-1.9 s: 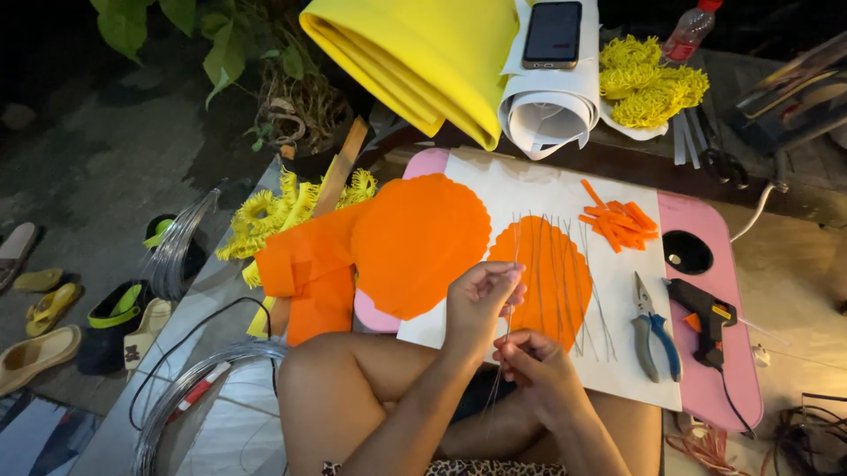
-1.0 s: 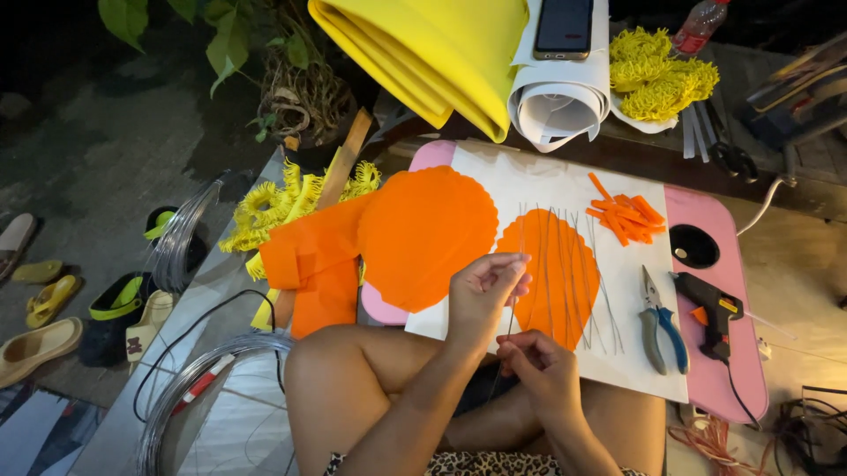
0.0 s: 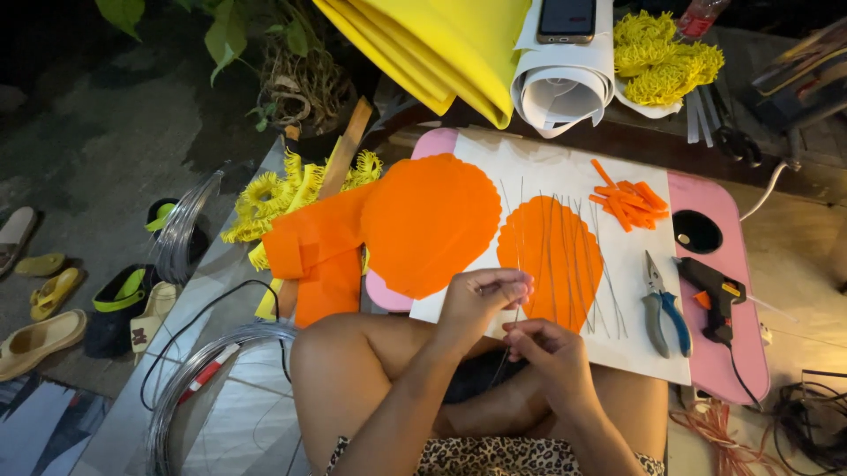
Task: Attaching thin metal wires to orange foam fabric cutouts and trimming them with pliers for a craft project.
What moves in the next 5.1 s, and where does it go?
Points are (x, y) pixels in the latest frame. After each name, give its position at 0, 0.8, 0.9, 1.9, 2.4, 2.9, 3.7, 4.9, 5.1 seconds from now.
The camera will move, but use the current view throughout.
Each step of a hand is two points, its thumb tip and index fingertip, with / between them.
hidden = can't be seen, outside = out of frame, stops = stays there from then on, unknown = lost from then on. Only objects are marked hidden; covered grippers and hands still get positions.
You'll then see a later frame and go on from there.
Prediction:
thin metal wire: (521, 271) (528, 269) (528, 268) (535, 290) (540, 298) (539, 294) (570, 259) (553, 257) (555, 257)
thin metal wire: (513, 271) (526, 274) (525, 273) (531, 292) (536, 302) (535, 298) (484, 277) (491, 277) (493, 277)
left hand: (522, 292)/(526, 282) (525, 271)/(536, 263) (526, 274)/(539, 267) (500, 311)/(506, 297) (497, 363)/(494, 356) (491, 365)/(489, 359) (466, 353)/(463, 353) (473, 355)/(470, 352) (475, 355)/(472, 353)
right hand: (515, 340)/(509, 333) (504, 344)/(504, 342) (503, 345)/(503, 344) (520, 330)/(518, 326) (520, 330)/(518, 331) (512, 340)/(510, 334) (559, 305)/(569, 282) (549, 300)/(554, 313) (546, 300)/(551, 288)

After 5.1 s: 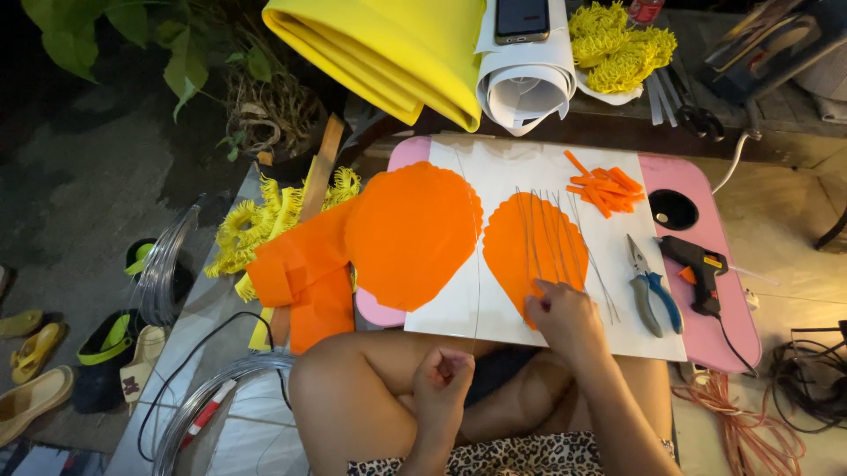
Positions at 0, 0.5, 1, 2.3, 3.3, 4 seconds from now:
blue-handled pliers: (644, 283) (649, 277) (646, 281) (502, 358) (529, 382) (479, 425)
thin metal wire: (478, 284) (488, 280) (500, 276) (534, 253) (529, 297) hidden
left hand: (470, 365)/(467, 363) (488, 350)/(481, 347) (483, 352)/(471, 346) (494, 361)/(485, 358) (464, 450)/(457, 457) (419, 325)/(422, 330)
right hand: (532, 301)/(537, 287) (627, 305)/(670, 281) (646, 298)/(662, 280) (501, 385)/(490, 350) (518, 368)/(537, 373) (482, 411)/(482, 407)

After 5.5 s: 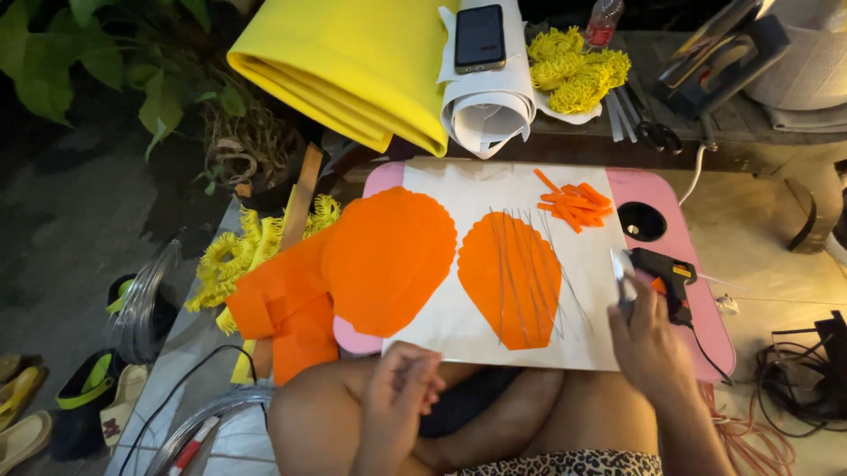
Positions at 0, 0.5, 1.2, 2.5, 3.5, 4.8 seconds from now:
blue-handled pliers: (623, 287) (616, 286) (623, 306) stops
thin metal wire: hidden hidden (509, 303) (502, 317) hidden (502, 347)
thin metal wire: (463, 360) (500, 337) (490, 346) (486, 346) (403, 349) (490, 361)
left hand: (428, 362)/(435, 364) (478, 361)/(487, 360) (478, 363)/(485, 365) (478, 370)/(488, 365) (411, 372)/(410, 358) outside/(330, 465)
right hand: (613, 314)/(635, 281) (608, 305)/(623, 279) (500, 339)/(501, 333) (491, 343)/(496, 321) (408, 446)/(405, 439) (436, 421)/(450, 424)

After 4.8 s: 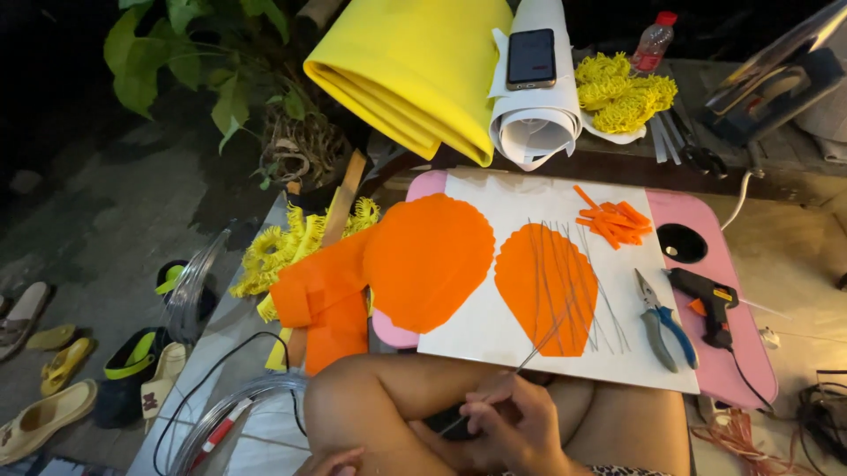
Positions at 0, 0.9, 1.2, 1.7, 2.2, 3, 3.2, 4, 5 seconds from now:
thin metal wire: (543, 344) (540, 194) (508, 195) (531, 198) (512, 199) (485, 224) (465, 213) (609, 189) (614, 241)
thin metal wire: (529, 357) (508, 236) (479, 223) (493, 229) (476, 232) (446, 258) (413, 276) (541, 259) (563, 274)
coil of silver wire: (238, 432) (238, 432) (238, 432) (238, 432) (238, 432) outside outside (254, 445) (265, 427)
left hand: (352, 475)/(355, 455) (317, 407)/(325, 405) (308, 356)/(308, 349) (327, 352)/(333, 354) (332, 351)/(334, 353) (253, 408)/(258, 409) (215, 460)/(218, 462) (282, 429)/(298, 424) (344, 407)/(343, 386)
right hand: (475, 410)/(488, 414) (521, 219)/(529, 222) (518, 182)/(524, 186) (543, 184)/(548, 185) (517, 186)/(520, 191) (481, 225)/(492, 224) (441, 246)/(451, 243) (573, 226)/(585, 229) (622, 236)/(627, 240)

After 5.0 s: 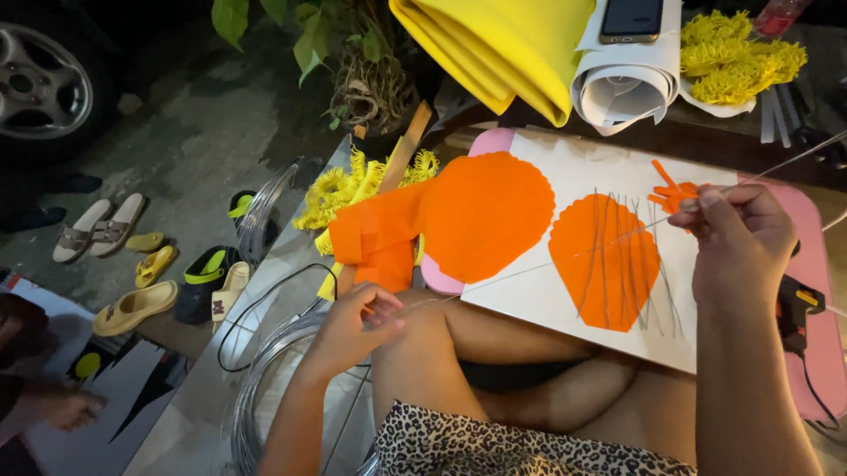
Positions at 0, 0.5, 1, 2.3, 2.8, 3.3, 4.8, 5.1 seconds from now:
thin metal wire: (701, 201) (731, 184) (784, 222) (673, 324) (636, 279) (615, 252) (619, 214) (592, 236)
thin metal wire: (635, 231) (655, 240) (736, 245) (655, 333) (622, 296) (603, 275) (544, 269) (549, 265)
left hand: (397, 328)/(398, 310) (452, 331)/(462, 313) (607, 322)/(612, 318) (551, 401)/(549, 398) (524, 378)/(524, 372) (510, 365)/(510, 363) (487, 353)/(488, 351) (493, 347)/(492, 344)
right hand: (712, 197)/(718, 200) (680, 225)/(688, 225) (682, 279)/(689, 280) (616, 362)/(611, 355) (582, 329)/(580, 321) (565, 305)/(560, 301) (596, 255)/(602, 240) (652, 255)/(658, 254)

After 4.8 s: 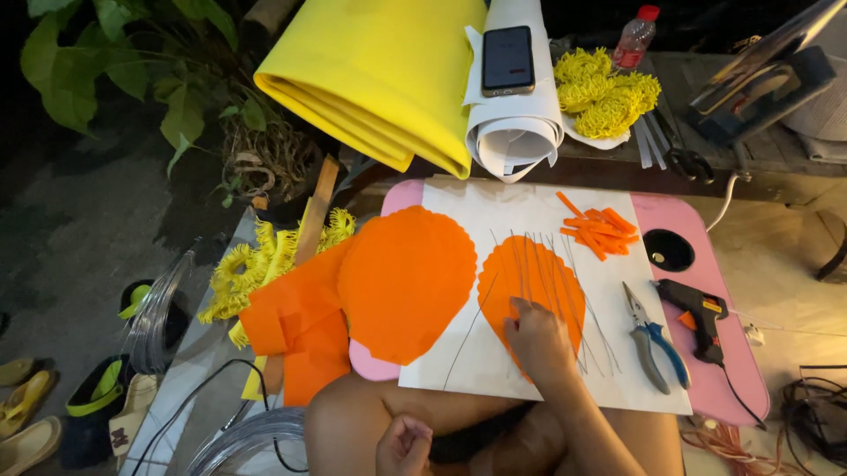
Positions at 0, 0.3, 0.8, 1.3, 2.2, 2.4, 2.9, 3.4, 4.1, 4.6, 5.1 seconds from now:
blue-handled pliers: (647, 333) (647, 333) (643, 335) (607, 359) (494, 390) (495, 390) (491, 408) (497, 418) (491, 461) (545, 440) hidden
thin metal wire: (523, 284) (502, 311) stops
thin metal wire: (468, 331) (471, 329) (500, 338) (487, 348) (526, 346) (539, 337) (547, 329) (542, 336) (523, 351) (559, 379) hidden
left hand: (425, 438)/(425, 436) (429, 435)/(427, 432) (467, 387)/(461, 382) (466, 381)/(453, 379) (471, 404)/(460, 402) (475, 407)/(464, 406) (475, 425)/(461, 426) (458, 456)/(460, 455) outside (448, 464)/(453, 461) (485, 465)/(488, 465)
right hand: (511, 323)/(515, 303) (563, 318)/(568, 312) (632, 363)/(669, 340) (616, 393)/(587, 364) (480, 429)/(474, 390) (481, 427)/(474, 388) (482, 440)/(480, 413) (480, 434)/(486, 424) (495, 469)/(499, 454) (546, 463)/(541, 430) outside

